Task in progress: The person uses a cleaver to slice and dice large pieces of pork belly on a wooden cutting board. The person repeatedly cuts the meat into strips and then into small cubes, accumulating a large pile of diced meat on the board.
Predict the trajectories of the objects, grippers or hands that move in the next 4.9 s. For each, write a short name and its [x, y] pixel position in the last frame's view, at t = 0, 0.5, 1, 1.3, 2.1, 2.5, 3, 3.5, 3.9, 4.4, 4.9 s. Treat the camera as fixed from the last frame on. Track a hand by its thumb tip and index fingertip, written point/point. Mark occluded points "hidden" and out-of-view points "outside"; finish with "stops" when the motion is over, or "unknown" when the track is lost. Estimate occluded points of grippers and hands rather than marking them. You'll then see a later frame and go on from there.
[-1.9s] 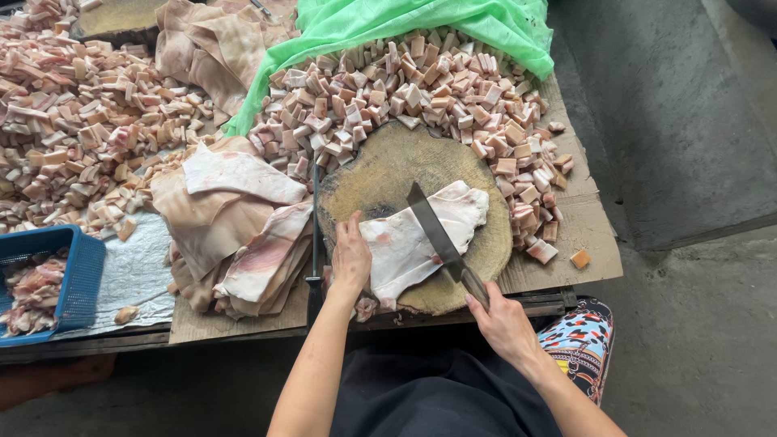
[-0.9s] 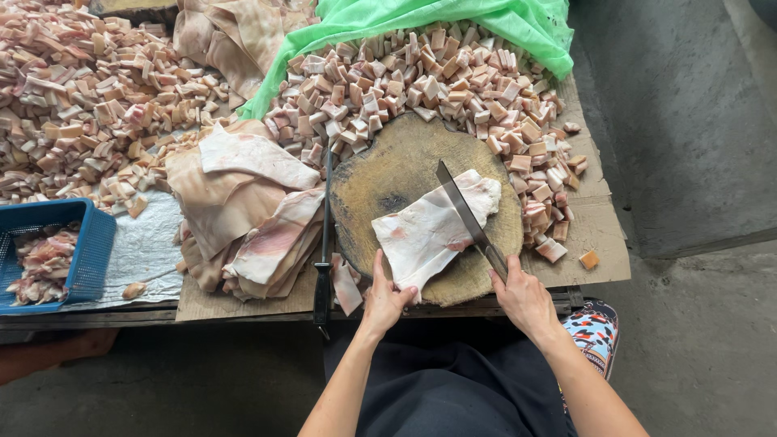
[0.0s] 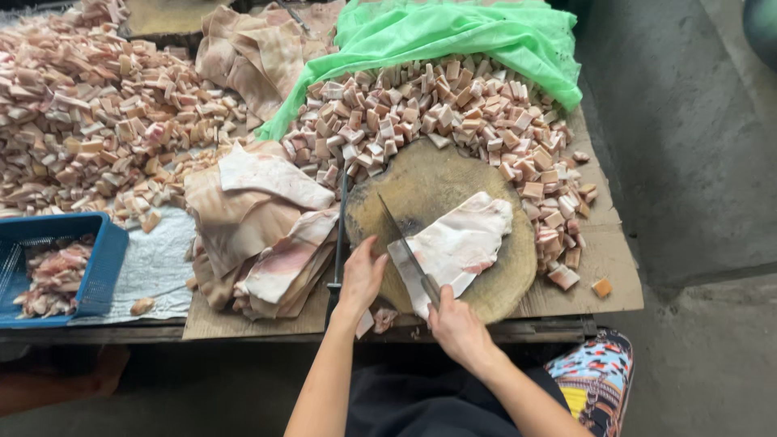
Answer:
steel cleaver: [408, 249] [407, 212] [424, 256] [430, 261] [421, 232] [443, 201] [444, 252] [451, 226] [447, 223] [466, 182] [455, 243]
white pork belly slab: [456, 245] [463, 235] [458, 241] [465, 229] [464, 231] [478, 226] [478, 226] [478, 226] [483, 229] [493, 227] [493, 227]
long white pork strip: hidden hidden hidden [404, 271] [386, 242] stops
long white pork strip: hidden hidden hidden hidden hidden [426, 259] [421, 271] [406, 270] [380, 236] stops
left hand: [385, 256]/[374, 235] [409, 263]/[403, 253] [402, 269]/[398, 259] [390, 265]/[386, 258] [412, 247]/[402, 236] [414, 258]/[410, 244] [405, 268]/[399, 249] [398, 252]/[387, 229] [434, 238]/[416, 229] [433, 249]/[432, 238] [420, 251]/[418, 241]
right hand: [429, 299]/[443, 290] [425, 259]/[437, 262] [457, 319]/[467, 309] [464, 315]/[470, 308] [443, 285]/[456, 276] [471, 269]/[480, 265] [477, 305]/[486, 302] [474, 271]/[483, 266] [458, 277]/[472, 274] [484, 248]/[489, 256] [482, 302]/[489, 297]

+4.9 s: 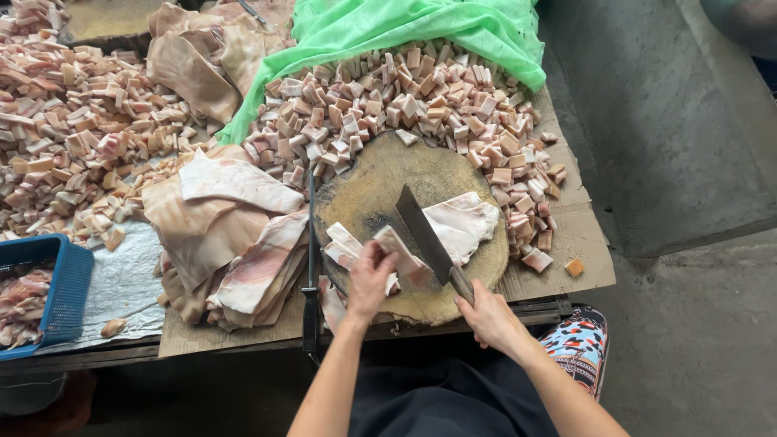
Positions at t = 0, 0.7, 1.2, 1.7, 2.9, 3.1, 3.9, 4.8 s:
steel cleaver: [431, 243] [435, 226] [445, 214] [480, 195] [503, 221] [507, 228] [475, 167] [442, 206]
white pork belly slab: [461, 225] [461, 225] [480, 236] [463, 242] stops
long white pork strip: [403, 256] [363, 256] [363, 256] [363, 256] hidden hidden hidden hidden
pink-tipped pork strip: hidden hidden [446, 265] [441, 263] [377, 265] [377, 265] [377, 265] hidden
left hand: [395, 254]/[393, 245] [396, 247]/[388, 227] [442, 253]/[429, 235] [422, 251]/[424, 246] [366, 192]/[352, 173] [371, 202]/[363, 183] [379, 227]/[375, 214] [411, 266]/[404, 260]
right hand: [460, 300]/[467, 295] [446, 272]/[462, 268] [458, 262]/[468, 264] [485, 286]/[494, 282] [520, 278]/[529, 270] [523, 276]/[535, 267] [473, 287]/[486, 283] [461, 277]/[470, 274]

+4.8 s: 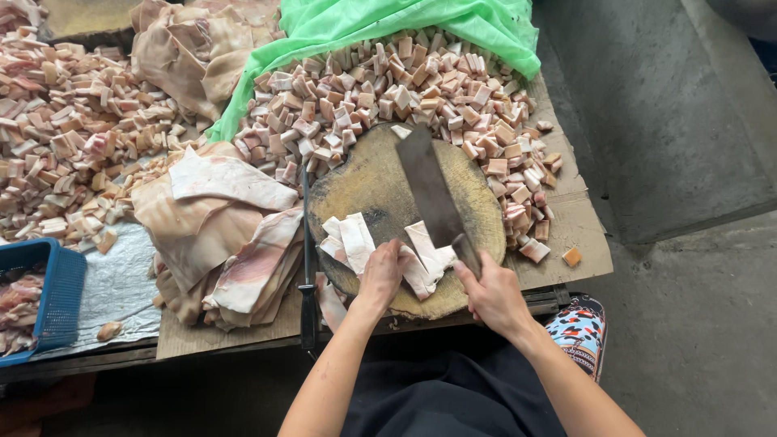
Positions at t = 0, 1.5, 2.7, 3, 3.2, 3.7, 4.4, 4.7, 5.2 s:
steel cleaver: [436, 197] [436, 221] [496, 230] [503, 235] [502, 235] [500, 234] [503, 237] [491, 220] [447, 238]
white pork belly slab: [432, 252] [444, 257] [456, 239] [446, 227] [437, 233] [448, 230] [462, 256] [444, 253] [440, 257]
white pork strip: [414, 272] [363, 244] hidden hidden hidden hidden hidden hidden hidden
left hand: [406, 258]/[399, 252] [427, 253]/[420, 240] [403, 220]/[392, 197] [453, 251]/[446, 224] [423, 228]/[430, 231] [437, 252]/[439, 239] [448, 262]/[451, 253] [424, 252]/[418, 243] [421, 256]/[417, 244]
right hand: [457, 267]/[466, 265] [459, 277]/[472, 271] [502, 292]/[514, 285] [512, 295]/[535, 284] [511, 294]/[533, 284] [508, 294]/[529, 284] [512, 297]/[530, 289] [505, 289]/[512, 280] [468, 299]/[479, 291]

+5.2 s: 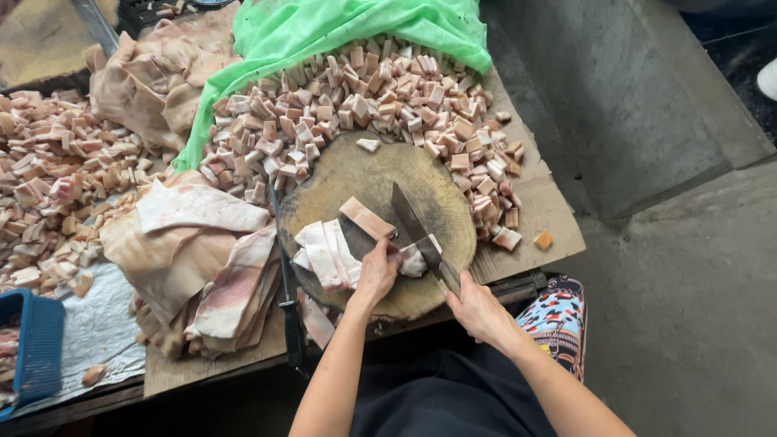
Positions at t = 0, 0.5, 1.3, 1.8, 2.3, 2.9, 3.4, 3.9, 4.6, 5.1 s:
steel cleaver: [420, 238] [409, 206] [459, 218] [420, 222] [454, 212] [484, 210] [470, 209] [465, 206] [449, 210] [421, 232]
left hand: [399, 258]/[394, 247] [404, 254]/[400, 251] [420, 249]/[417, 236] [408, 246]/[404, 225] [423, 254]/[417, 244] [440, 238]/[436, 236] [440, 251]/[444, 245] [357, 228]/[354, 215] [419, 248]/[417, 242] [411, 251]/[404, 239]
right hand: [446, 295]/[457, 286] [427, 255]/[444, 252] [475, 272]/[485, 271] [440, 274]/[456, 267] [464, 278]/[469, 271] [488, 279]/[497, 271] [482, 262]/[494, 254] [477, 261]/[489, 251] [473, 277]/[483, 273] [446, 289]/[460, 280]

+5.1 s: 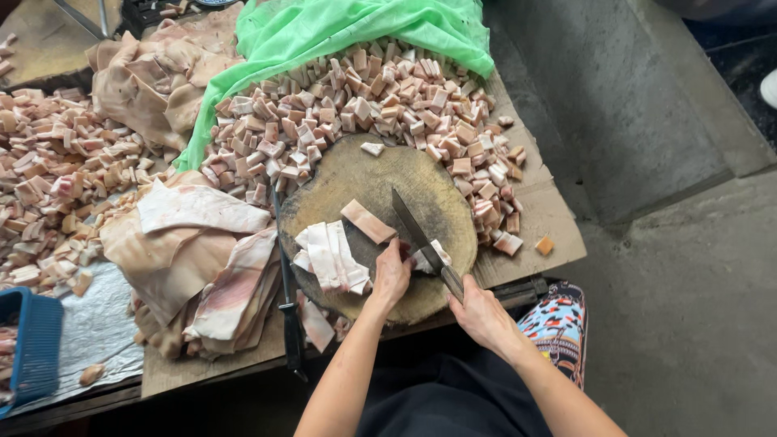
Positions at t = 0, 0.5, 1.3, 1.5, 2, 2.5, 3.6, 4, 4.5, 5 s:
steel cleaver: [422, 240] [440, 218] [443, 205] [431, 236] [479, 211] [473, 227] [475, 227] [476, 223] [475, 224] [435, 191]
short tan-skinned pork strip: [368, 221] [368, 221] [368, 221] [368, 221] [368, 221] [368, 221] [368, 221] [372, 226] [427, 236] [418, 265]
left hand: [412, 259]/[405, 246] [382, 257]/[388, 242] [428, 272]/[418, 250] [427, 272]/[422, 253] [409, 291]/[403, 269] [438, 250]/[433, 235] [352, 190]/[331, 164] [361, 219]/[347, 204] [416, 244]/[424, 235] [402, 268]/[394, 264]
right hand: [447, 299]/[461, 290] [461, 288]/[469, 281] [459, 283]/[471, 275] [456, 294]/[468, 288] [492, 282]/[499, 270] [487, 284]/[499, 280] [487, 284]/[503, 279] [490, 280]/[505, 270] [490, 279]/[503, 270] [466, 278]/[475, 260]

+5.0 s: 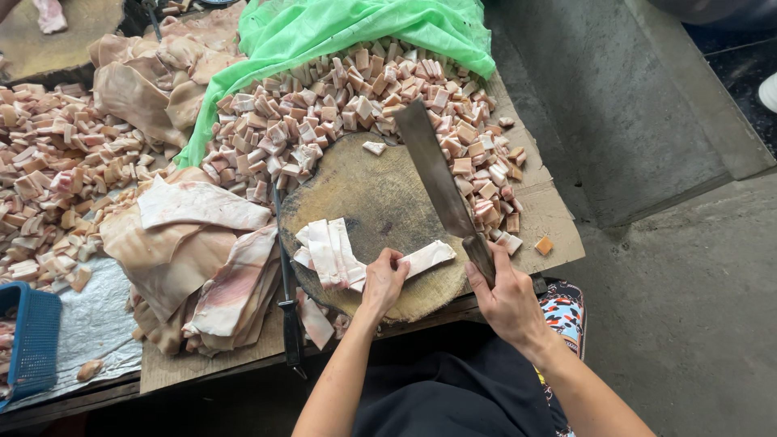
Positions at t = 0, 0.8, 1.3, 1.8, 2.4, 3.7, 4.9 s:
steel cleaver: [442, 185] [419, 233] [421, 183] [410, 233] [404, 256] [429, 237] [409, 239]
short tan-skinned pork strip: [422, 259] [418, 262] [413, 268] [406, 264] hidden hidden hidden
narrow white pork strip: hidden hidden hidden hidden [322, 244] [415, 263] [411, 262]
left hand: [406, 262]/[399, 258] [407, 262]/[402, 258] [406, 266]/[401, 257] [414, 266]/[405, 254] [349, 262]/[314, 239] [398, 273]/[391, 266] [398, 266]/[393, 264]
right hand: [472, 269]/[480, 253] [441, 282]/[452, 266] [448, 276]/[458, 266] [437, 291]/[446, 277] [439, 304]/[447, 288] [449, 284]/[463, 271] [437, 291]/[450, 279]

